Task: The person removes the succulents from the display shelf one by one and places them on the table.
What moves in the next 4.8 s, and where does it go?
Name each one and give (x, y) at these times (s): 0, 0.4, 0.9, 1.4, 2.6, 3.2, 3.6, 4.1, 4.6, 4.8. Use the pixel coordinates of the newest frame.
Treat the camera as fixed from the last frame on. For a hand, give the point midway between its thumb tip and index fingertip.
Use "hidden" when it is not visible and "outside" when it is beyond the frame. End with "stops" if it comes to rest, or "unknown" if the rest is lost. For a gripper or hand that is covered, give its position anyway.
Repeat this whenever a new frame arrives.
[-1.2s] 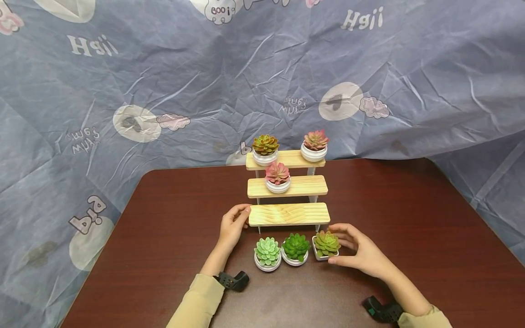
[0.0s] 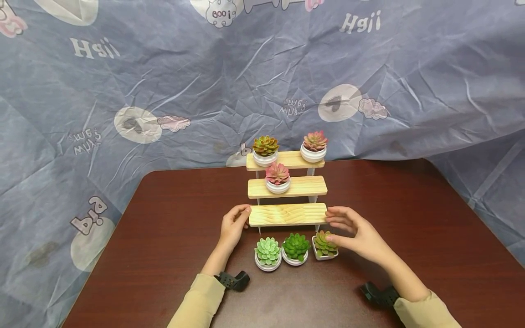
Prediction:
right hand: (334, 224) (330, 218) (325, 208) (321, 203) (307, 189) (300, 185) (299, 182) (292, 181) (287, 181) (286, 181)

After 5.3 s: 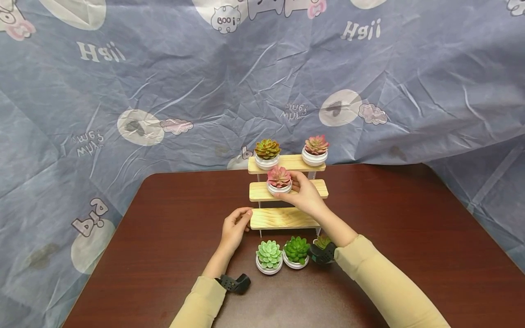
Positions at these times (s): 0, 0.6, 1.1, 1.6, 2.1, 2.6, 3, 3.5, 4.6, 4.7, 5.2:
pink succulent in round white pot: (280, 182) (281, 182) (283, 181) (290, 184) (300, 188) (307, 194) (315, 197) (325, 200) (344, 202) (345, 203) (346, 205)
right hand: (287, 183) (288, 183) (291, 184) (298, 187) (306, 192) (316, 197) (323, 201) (334, 203) (349, 205) stops

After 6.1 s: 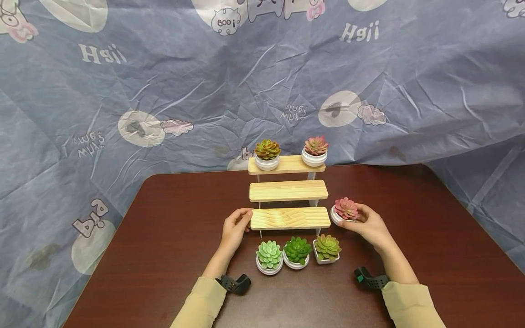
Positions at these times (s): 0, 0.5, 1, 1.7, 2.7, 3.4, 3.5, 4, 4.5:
right hand: (351, 214) (349, 216) (349, 216) (348, 218) (348, 217) (351, 210) (352, 207) (352, 194) (347, 182)

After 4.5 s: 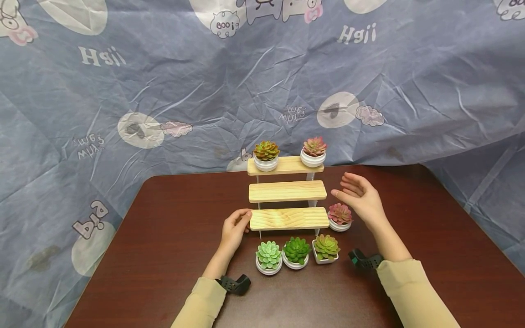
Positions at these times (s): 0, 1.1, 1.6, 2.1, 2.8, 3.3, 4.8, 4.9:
pink-green succulent in round white pot: (313, 152) (313, 152) (313, 153) (314, 152) (315, 153) (320, 156) (341, 168) (343, 169)
right hand: (346, 182) (328, 160) (323, 155) (322, 153) (323, 155) (326, 157) (348, 172) (349, 173)

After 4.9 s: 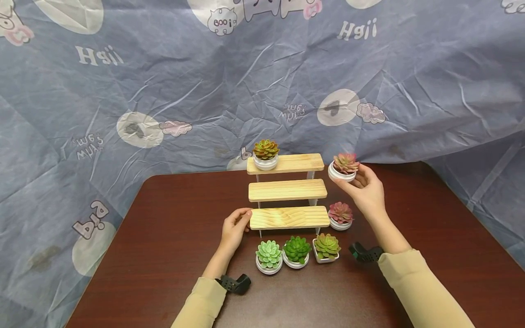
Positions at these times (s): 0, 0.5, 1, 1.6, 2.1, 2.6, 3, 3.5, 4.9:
pink-green succulent in round white pot: (344, 168) (350, 176) (356, 183) (364, 191) (367, 198) (370, 203) (372, 206) (372, 209) (370, 212)
right hand: (350, 172) (356, 179) (362, 186) (371, 194) (374, 200) (377, 205) (380, 209) (380, 211) (380, 214)

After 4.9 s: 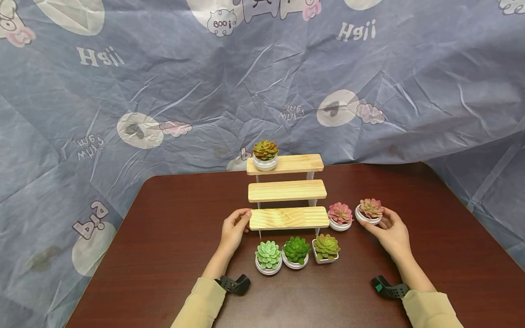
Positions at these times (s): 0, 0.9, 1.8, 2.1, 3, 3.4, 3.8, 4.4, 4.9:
right hand: (379, 215) (379, 214) (381, 209) (381, 206) (373, 193) (368, 187) (360, 183) (342, 174) (327, 172)

